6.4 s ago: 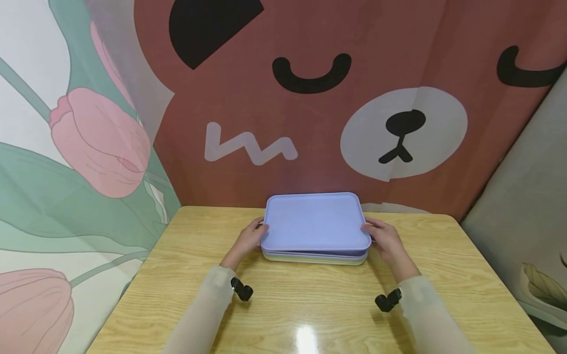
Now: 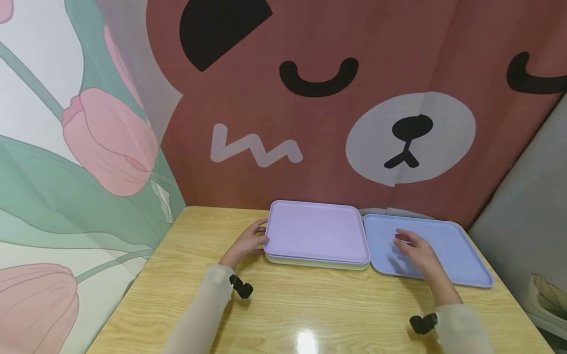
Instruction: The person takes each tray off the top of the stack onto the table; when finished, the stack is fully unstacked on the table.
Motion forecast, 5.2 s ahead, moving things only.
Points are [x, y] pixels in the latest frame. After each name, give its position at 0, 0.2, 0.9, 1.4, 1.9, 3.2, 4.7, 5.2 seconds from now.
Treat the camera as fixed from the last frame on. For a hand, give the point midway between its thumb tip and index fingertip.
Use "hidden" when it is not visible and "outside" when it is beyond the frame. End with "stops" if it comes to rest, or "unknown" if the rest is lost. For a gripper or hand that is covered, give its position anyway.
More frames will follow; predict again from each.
lavender plastic tray: [317, 231] [317, 231] [317, 231] [313, 230] [306, 230] [281, 227] [248, 225] [237, 225]
left hand: [271, 230] [271, 230] [270, 230] [267, 228] [262, 228] [237, 227] [201, 226] [190, 226]
right hand: [398, 236] [389, 237] [370, 238] stops

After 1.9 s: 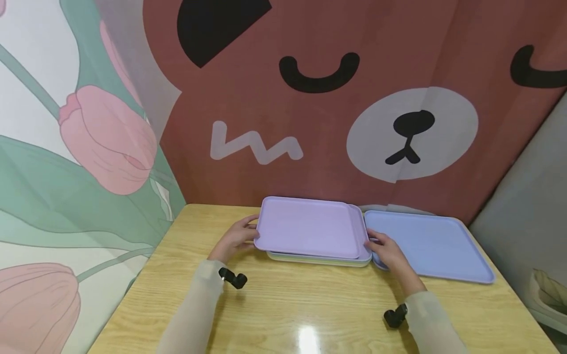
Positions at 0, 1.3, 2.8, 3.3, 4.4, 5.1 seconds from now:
lavender plastic tray: [307, 227] [282, 225] [248, 223] [238, 223] [216, 223] [216, 228]
left hand: [262, 226] [237, 225] [202, 224] [190, 225] [166, 224] [168, 225]

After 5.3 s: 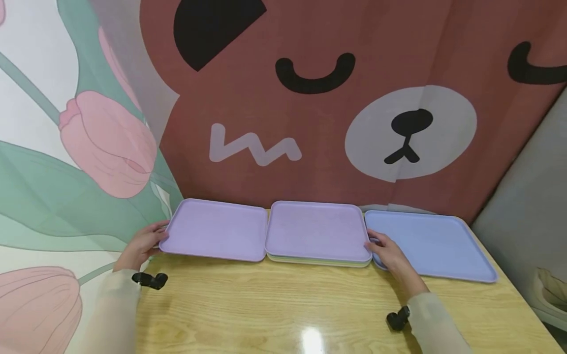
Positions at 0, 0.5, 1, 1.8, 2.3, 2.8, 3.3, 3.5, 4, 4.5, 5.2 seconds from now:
left hand: [170, 227] [176, 229] [193, 226] [242, 226] [258, 228] [267, 229] [271, 230] stops

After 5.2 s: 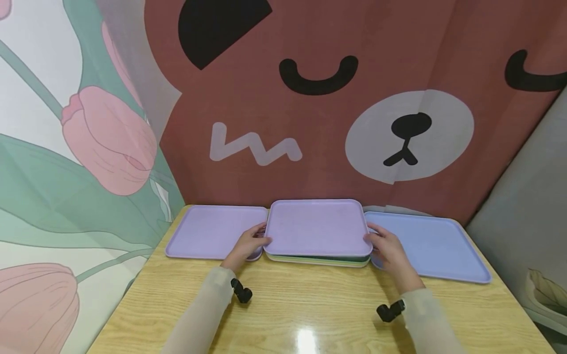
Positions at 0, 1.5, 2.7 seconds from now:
lavender plastic tray: [317, 227] [346, 245] [385, 266]
right hand: [369, 230] [405, 250] [452, 278]

